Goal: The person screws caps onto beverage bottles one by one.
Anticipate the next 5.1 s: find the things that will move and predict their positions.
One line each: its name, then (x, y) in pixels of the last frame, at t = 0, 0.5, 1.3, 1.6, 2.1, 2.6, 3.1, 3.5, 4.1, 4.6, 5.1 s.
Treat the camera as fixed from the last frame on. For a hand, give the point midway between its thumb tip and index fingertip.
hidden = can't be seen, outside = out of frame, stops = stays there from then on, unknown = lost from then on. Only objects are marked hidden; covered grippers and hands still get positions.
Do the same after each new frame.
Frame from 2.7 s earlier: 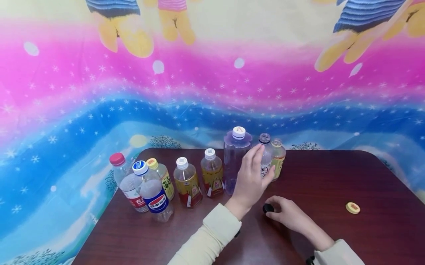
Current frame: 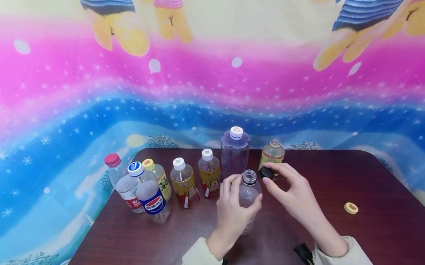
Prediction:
black bottle cap: (267, 173) (250, 176) stops
right hand: (266, 172) (251, 174) (247, 174) (249, 172) (249, 174) (252, 173) (249, 174) stops

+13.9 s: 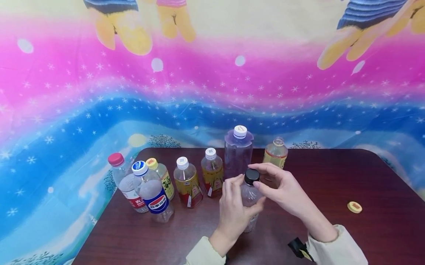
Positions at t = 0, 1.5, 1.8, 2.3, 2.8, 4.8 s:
clear bottle with white label: (250, 201) (249, 202) (249, 202) (250, 201) (276, 193) (311, 169)
black bottle cap: (252, 176) (252, 176) (253, 175) (252, 174) (282, 166) (323, 142)
left hand: (258, 188) (253, 193) (245, 201) (248, 207) (274, 197) (276, 151)
right hand: (253, 176) (253, 176) (253, 176) (302, 171) (352, 204) (358, 210)

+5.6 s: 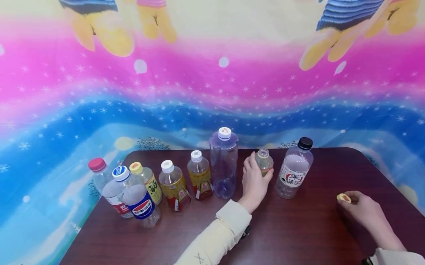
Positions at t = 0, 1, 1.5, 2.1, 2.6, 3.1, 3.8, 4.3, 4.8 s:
small bottle with yellow label: (262, 169) (242, 208) (240, 209) stops
yellow bottle cap: (344, 198) (284, 178) (246, 187) (243, 188) stops
left hand: (266, 161) (248, 199) stops
right hand: (346, 198) (283, 177) (247, 187) (243, 187) stops

